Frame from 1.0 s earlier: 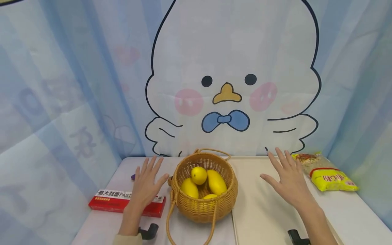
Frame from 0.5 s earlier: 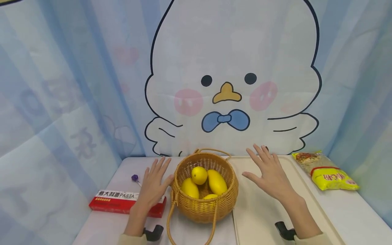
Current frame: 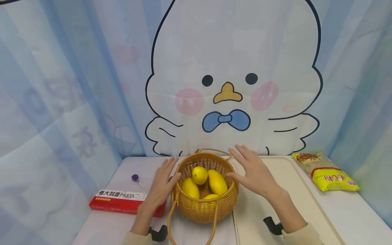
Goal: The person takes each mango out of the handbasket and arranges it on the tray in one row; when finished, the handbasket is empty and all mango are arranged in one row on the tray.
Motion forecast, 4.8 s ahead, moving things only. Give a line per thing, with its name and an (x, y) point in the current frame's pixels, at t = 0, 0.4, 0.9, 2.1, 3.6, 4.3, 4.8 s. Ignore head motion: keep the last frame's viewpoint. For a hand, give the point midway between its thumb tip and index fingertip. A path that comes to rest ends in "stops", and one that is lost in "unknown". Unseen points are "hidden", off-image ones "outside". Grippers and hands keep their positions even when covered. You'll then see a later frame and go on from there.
yellow mango: (200, 175) (200, 175) (200, 175) (199, 176) (205, 167) (222, 152) (238, 152)
right hand: (229, 162) (212, 168) (201, 172) (198, 175) (206, 165) (227, 154) (243, 153)

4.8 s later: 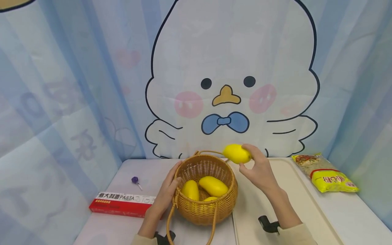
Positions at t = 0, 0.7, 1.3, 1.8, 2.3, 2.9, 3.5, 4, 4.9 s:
yellow mango: (236, 154) (244, 160) (243, 167) (239, 168) (239, 168) (237, 169) stops
right hand: (242, 155) (248, 160) (246, 164) (243, 166) (243, 168) (244, 165) (244, 159) (235, 155) (209, 168)

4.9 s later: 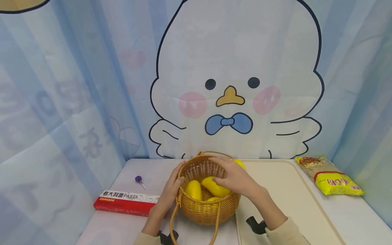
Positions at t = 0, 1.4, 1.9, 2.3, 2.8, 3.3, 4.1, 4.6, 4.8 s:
yellow mango: (216, 186) (212, 186) (212, 186) (211, 187) (209, 184) (206, 178) (207, 171) (212, 162) (217, 160)
right hand: (212, 168) (210, 182) (211, 185) (209, 186) (208, 182) (206, 175) (206, 169) (213, 161) (217, 159)

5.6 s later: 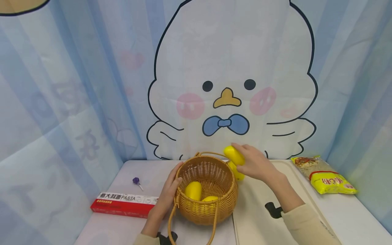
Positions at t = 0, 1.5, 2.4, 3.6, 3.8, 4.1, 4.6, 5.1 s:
yellow mango: (235, 156) (248, 165) stops
right hand: (235, 154) (250, 164) (251, 165) (242, 156) (236, 155) (226, 158) (211, 168) (203, 180)

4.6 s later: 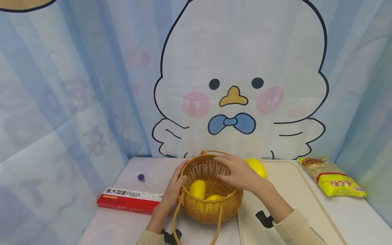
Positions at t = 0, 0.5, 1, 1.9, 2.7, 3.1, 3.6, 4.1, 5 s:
yellow mango: (215, 198) (215, 198) hidden hidden (208, 197) (206, 194) (208, 181) (212, 166) (241, 154)
right hand: (216, 167) (208, 179) (204, 192) (211, 202) (209, 197) (208, 193) (208, 180) (211, 165) (239, 152)

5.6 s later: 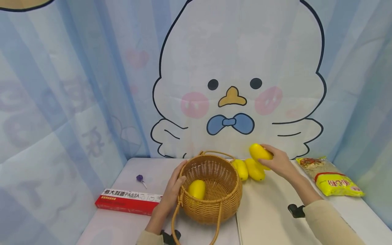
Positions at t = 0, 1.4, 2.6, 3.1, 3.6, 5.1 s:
yellow mango: (261, 154) (273, 169) stops
right hand: (260, 152) (274, 166) (273, 161) (260, 156) (242, 154) (201, 180)

